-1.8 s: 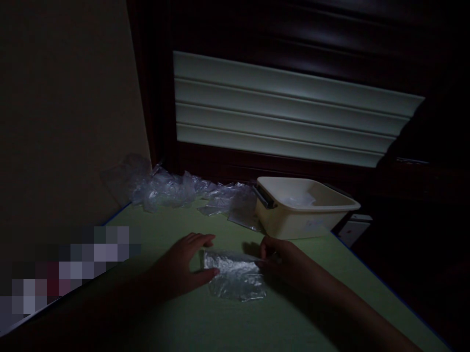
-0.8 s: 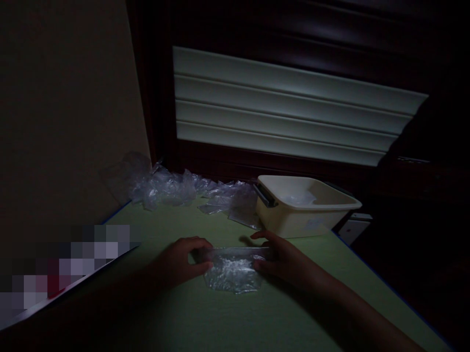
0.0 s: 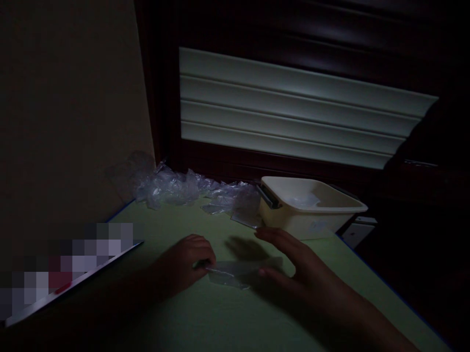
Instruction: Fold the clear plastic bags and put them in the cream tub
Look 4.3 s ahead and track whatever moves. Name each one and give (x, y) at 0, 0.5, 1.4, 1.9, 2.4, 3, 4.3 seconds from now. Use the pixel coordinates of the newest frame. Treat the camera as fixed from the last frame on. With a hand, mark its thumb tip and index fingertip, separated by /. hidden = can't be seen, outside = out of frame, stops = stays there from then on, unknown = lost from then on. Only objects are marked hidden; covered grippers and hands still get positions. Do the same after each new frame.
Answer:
folded clear plastic bag: (239, 272) (239, 273) (235, 274) (237, 260) (233, 268) (233, 262) (231, 264)
left hand: (209, 263)/(212, 271) (208, 266)/(216, 275) (196, 281)/(213, 290) (202, 277)/(216, 279) (208, 286)/(231, 292) (216, 278)/(229, 284) (223, 274)/(217, 285)
right hand: (262, 273)/(253, 236) outside/(222, 286) (254, 351)/(243, 282) (279, 275)/(261, 266) (244, 297)/(235, 299) (244, 290)/(240, 296) (242, 275)/(245, 273)

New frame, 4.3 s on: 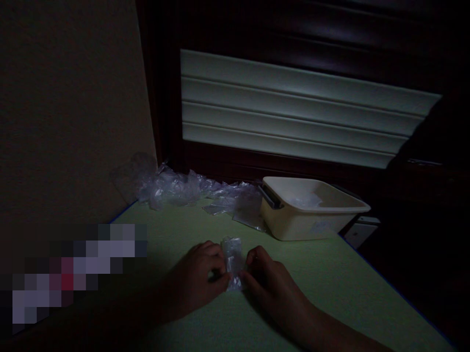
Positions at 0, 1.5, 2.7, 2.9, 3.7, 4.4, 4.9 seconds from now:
folded clear plastic bag: (234, 264) (234, 261) (228, 271) (225, 277) (233, 280) (234, 274) (298, 182)
left hand: (226, 275)/(220, 285) (222, 273)/(232, 272) (221, 266)/(225, 266) (221, 266)/(222, 272) (226, 275)/(230, 269) (225, 267)/(227, 268) (270, 209)/(275, 210)
right hand: (244, 275)/(248, 273) (245, 275)/(237, 271) (246, 275)/(235, 251) (236, 293)/(229, 293) (238, 276)/(239, 281) (240, 261)/(247, 269) (303, 177)/(304, 183)

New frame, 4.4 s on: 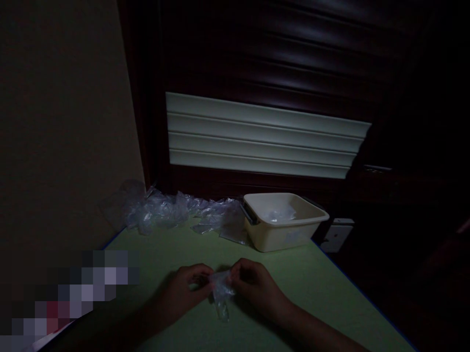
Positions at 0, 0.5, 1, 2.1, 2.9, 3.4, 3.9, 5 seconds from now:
folded clear plastic bag: (222, 289) (271, 201) (270, 202) hidden hidden hidden hidden hidden
glove-shaped clear plastic bag: hidden hidden hidden (212, 217) (213, 234) (209, 260) (208, 259) (206, 269)
left hand: (214, 284)/(216, 285) (250, 227)/(254, 227) (257, 219)/(265, 220) (191, 244)/(199, 245) (207, 249)/(198, 228) unknown
right hand: (226, 277)/(233, 284) (274, 198)/(276, 201) (271, 191)/(271, 190) (217, 213)/(219, 206) (213, 226)/(214, 223) (215, 232)/(219, 238) (217, 238)/(214, 240) (213, 234)/(217, 248)

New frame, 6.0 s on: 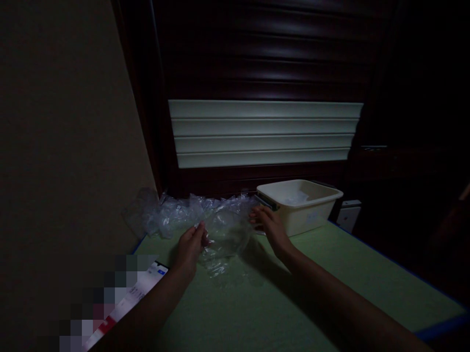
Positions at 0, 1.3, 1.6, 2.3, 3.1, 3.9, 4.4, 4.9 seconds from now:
glove-shaped clear plastic bag: (228, 242) (229, 275) (227, 276) (234, 270) (244, 283) (239, 275) (247, 268) (247, 273)
left hand: (202, 223)/(204, 225) (221, 226)/(220, 234) (215, 223)/(213, 230) (211, 237)/(206, 236) (230, 261)/(218, 243) (229, 268)/(222, 243) (236, 296)/(237, 259) (235, 304)/(243, 268)
right hand: (254, 208)/(251, 212) (243, 215)/(246, 218) (238, 241)/(241, 223) (250, 226)/(250, 222) (270, 269)/(262, 250) (243, 273)/(238, 249) (262, 296)/(253, 301) (269, 328)/(250, 312)

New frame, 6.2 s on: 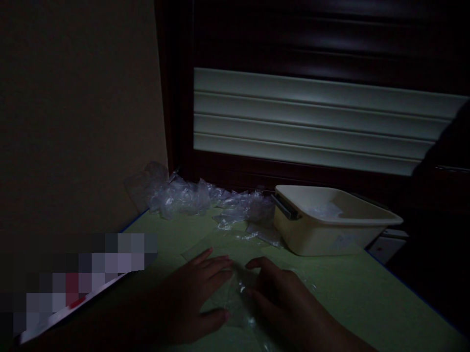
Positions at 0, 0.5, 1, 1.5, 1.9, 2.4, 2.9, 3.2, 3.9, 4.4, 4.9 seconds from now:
glove-shaped clear plastic bag: (240, 284) (239, 283) (243, 286) (242, 287) (243, 287) (242, 284) (241, 281) (239, 275) (242, 281) (250, 288) (250, 287)
left hand: (221, 313)/(238, 278) (214, 307)/(238, 284) (228, 334)/(236, 343) outside/(229, 346) (238, 344)/(237, 335) (234, 346)/(237, 335) outside/(240, 340) (238, 344)/(244, 343) (232, 344)/(231, 322) (241, 351)/(247, 322) (237, 349)/(243, 330)
right hand: (253, 295)/(243, 280) (251, 313)/(241, 313) (282, 318)/(258, 328) outside (274, 338)/(267, 351) (258, 307)/(254, 291) (258, 300)/(251, 291) (252, 300)/(246, 310) (254, 299)/(239, 310) (292, 316)/(261, 306) (270, 337)/(263, 343)

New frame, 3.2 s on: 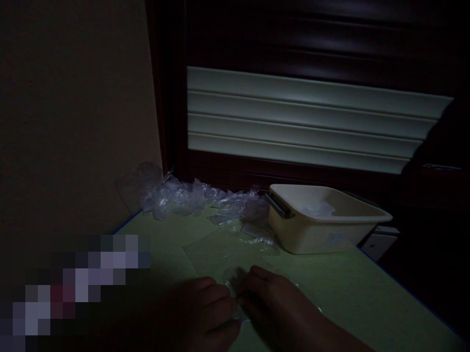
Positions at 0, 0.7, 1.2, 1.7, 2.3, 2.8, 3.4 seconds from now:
glove-shaped clear plastic bag: (233, 276) (236, 281) (244, 288) (243, 287) (242, 286) (242, 286) (239, 280)
left hand: (230, 345)/(236, 344) (225, 345)/(224, 323) (234, 351)/(240, 323) (230, 351)/(236, 331) stops
right hand: (246, 300)/(239, 310) (247, 299)/(232, 311) (284, 315)/(254, 306) (263, 337)/(256, 343) (260, 348)/(254, 348) (262, 308)/(249, 305) (254, 269)/(258, 281)

